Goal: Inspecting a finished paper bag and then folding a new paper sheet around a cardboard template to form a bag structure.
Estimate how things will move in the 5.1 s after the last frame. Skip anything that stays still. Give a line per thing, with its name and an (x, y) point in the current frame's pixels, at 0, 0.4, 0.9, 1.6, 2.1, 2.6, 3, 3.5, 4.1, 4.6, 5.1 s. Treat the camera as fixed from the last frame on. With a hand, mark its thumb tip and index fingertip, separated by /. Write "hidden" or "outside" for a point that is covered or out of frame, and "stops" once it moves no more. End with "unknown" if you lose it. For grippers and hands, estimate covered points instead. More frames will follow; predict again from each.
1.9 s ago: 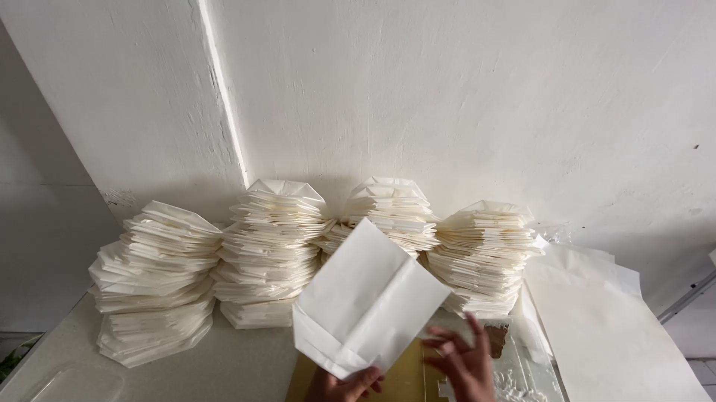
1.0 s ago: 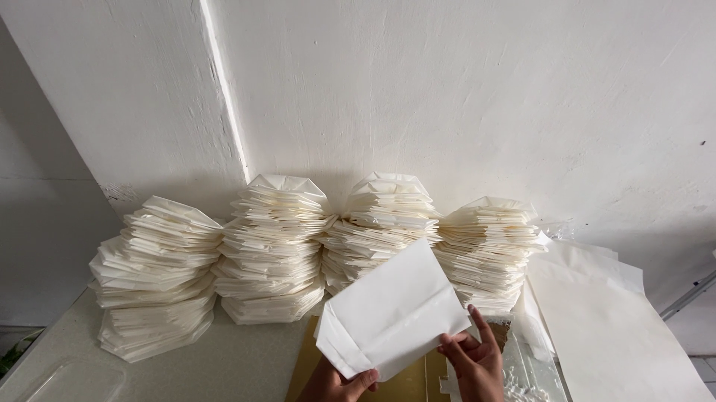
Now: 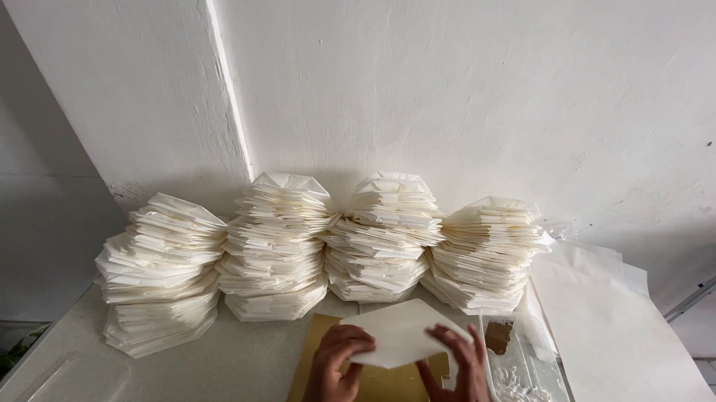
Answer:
left hand: (365, 356)/(373, 352) (394, 374)/(392, 374) (395, 369)/(392, 368) (385, 362)/(385, 364) (360, 344)/(361, 347) (373, 353)/(370, 352) (397, 367)/(394, 369) (351, 338)/(354, 339) (382, 356)/(382, 358) (391, 366)/(391, 366) (356, 342)/(359, 344)
right hand: (417, 363)/(429, 329) (407, 369)/(414, 350) (399, 372)/(406, 366) (405, 364)/(421, 348) (437, 345)/(455, 326) (425, 351)/(451, 327) (407, 365)/(415, 359) (457, 333)/(467, 329) (424, 351)/(429, 350) (411, 366)/(419, 358) (438, 346)/(447, 333)

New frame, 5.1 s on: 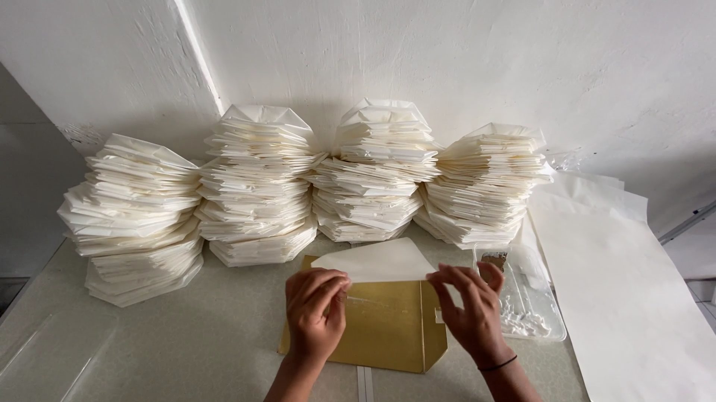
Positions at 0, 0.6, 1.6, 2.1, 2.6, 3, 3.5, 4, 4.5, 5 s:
white paper bag: (380, 262) (390, 268) (378, 260) (396, 270) (400, 269) (400, 267) (408, 238) (403, 270) (403, 258) (400, 264)
left hand: (345, 281)/(348, 283) (367, 293)/(368, 295) (343, 277)/(347, 282) (381, 303)/(380, 305) (469, 394)/(467, 390) unknown
right hand: (430, 280)/(440, 268) (404, 295)/(412, 281) (440, 270)/(447, 252) (400, 300)/(394, 288) (405, 294)/(401, 286) (406, 295)/(401, 284) (413, 266)/(409, 263) (406, 298)/(401, 285) (412, 300)/(408, 301) (400, 304)/(395, 289)

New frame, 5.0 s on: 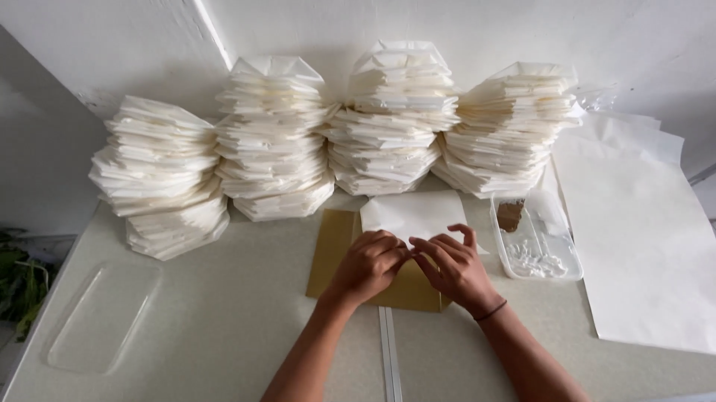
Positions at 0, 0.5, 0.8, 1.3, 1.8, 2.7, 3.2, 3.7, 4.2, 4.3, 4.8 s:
white paper bag: (416, 218) (412, 225) (410, 222) (415, 226) (407, 183) (429, 187) (425, 186) (419, 182) (410, 187) (409, 189) (404, 180)
left hand: (409, 256)/(406, 259) (397, 260)/(396, 261) (389, 255)/(389, 260) (372, 228)/(372, 228) (340, 211)/(338, 212) (370, 221)/(365, 221) (406, 247)/(391, 230) (409, 251)/(397, 236) (404, 255)/(395, 241) (401, 255)/(393, 242) (384, 251)/(381, 234)
right hand: (416, 255)/(411, 242) (414, 258)/(409, 244) (424, 256)/(418, 243) (462, 226)/(482, 211) (447, 233)/(482, 199) (420, 249)/(420, 231) (419, 251)/(422, 251) (417, 251)/(429, 229) (426, 242)/(446, 210) (437, 234)/(456, 205) (470, 216)/(491, 193)

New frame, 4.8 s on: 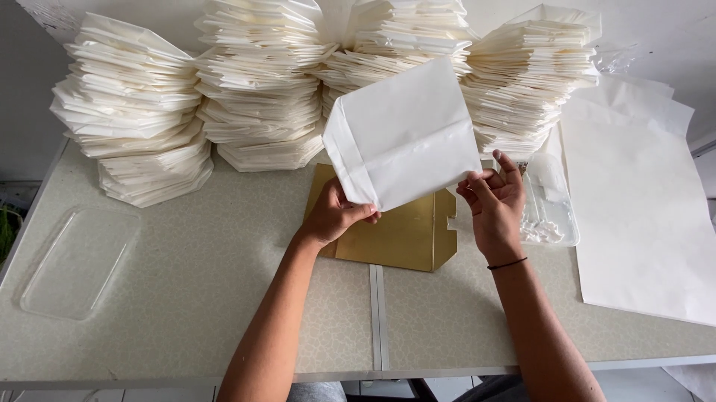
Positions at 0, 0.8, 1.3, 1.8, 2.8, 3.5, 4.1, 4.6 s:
white paper bag: (404, 134) (393, 149) (407, 170) (388, 198) (392, 183) (394, 251) (415, 192) (412, 163)
left hand: (378, 210)/(376, 192) (386, 213)/(385, 196) (353, 174)/(355, 172) (345, 169)/(345, 176) (354, 171)/(343, 160) (373, 197)/(371, 195) (344, 159)/(353, 169) (364, 174)/(352, 168)
right hand: (472, 177)/(495, 153) (435, 190)/(450, 165) (443, 196)/(454, 172) (446, 188)/(462, 162) (444, 191)/(465, 157) (432, 199)/(441, 168) (485, 173)/(499, 154) (484, 174)/(497, 153)

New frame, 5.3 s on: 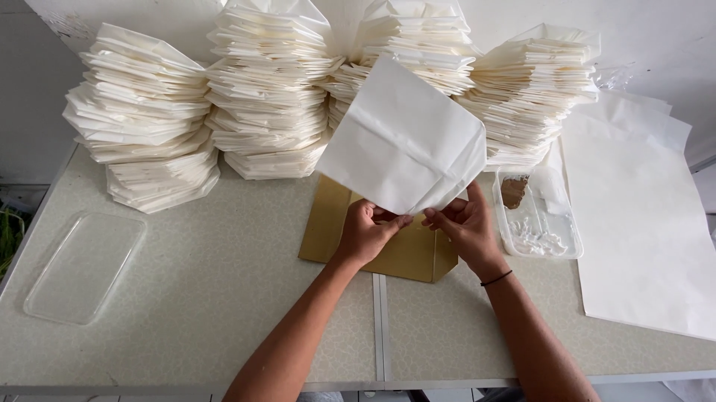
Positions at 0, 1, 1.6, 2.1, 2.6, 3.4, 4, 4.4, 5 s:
white paper bag: (403, 138) (406, 146) (408, 137) (383, 126) (411, 147) (390, 151) (404, 166) (412, 174) (406, 149)
left hand: (412, 220)/(402, 211) (318, 162)/(296, 155) (401, 214)/(401, 211) (366, 196)/(371, 192) (402, 221)/(398, 217) (410, 222)/(406, 221) (404, 242)/(404, 237) (392, 251)/(390, 251) (394, 222)/(388, 234)
right hand: (427, 212)/(450, 179) (426, 219)/(445, 191) (422, 217)/(446, 186) (450, 196)/(470, 170) (436, 206)/(460, 173) (422, 217)/(447, 173) (457, 196)/(481, 165) (492, 183)/(517, 164) (410, 227)/(430, 183)

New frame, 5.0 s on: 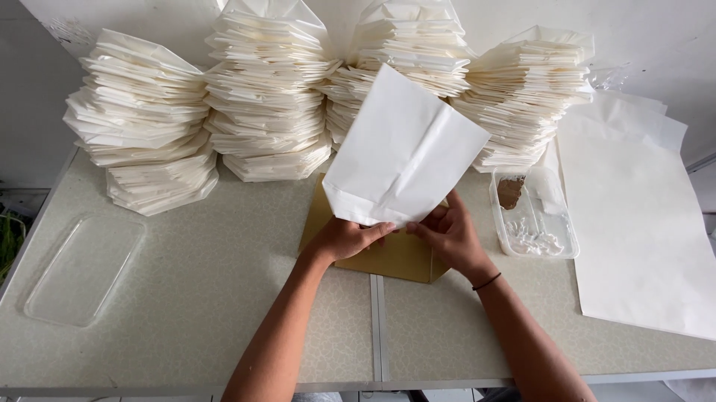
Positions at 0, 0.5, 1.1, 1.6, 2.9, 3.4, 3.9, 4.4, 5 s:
white paper bag: (403, 151) (397, 169) (384, 177) (398, 153) (404, 145) (399, 149) (409, 144) (412, 146) (386, 195)
left hand: (390, 223)/(385, 235) (349, 182)/(347, 188) (337, 167)/(339, 171) (364, 183)/(352, 199) (348, 174)/(349, 177) (317, 167)/(317, 166) (365, 187)/(364, 181) (364, 190)/(324, 158) (399, 213)/(402, 213)
right hand: (407, 228)/(427, 184) (414, 235)/(428, 200) (414, 234)/(433, 179) (451, 200)/(467, 169) (416, 221)/(434, 200) (415, 224)/(430, 200) (417, 218)/(437, 195) (448, 197)/(465, 185) (429, 210)/(440, 189)

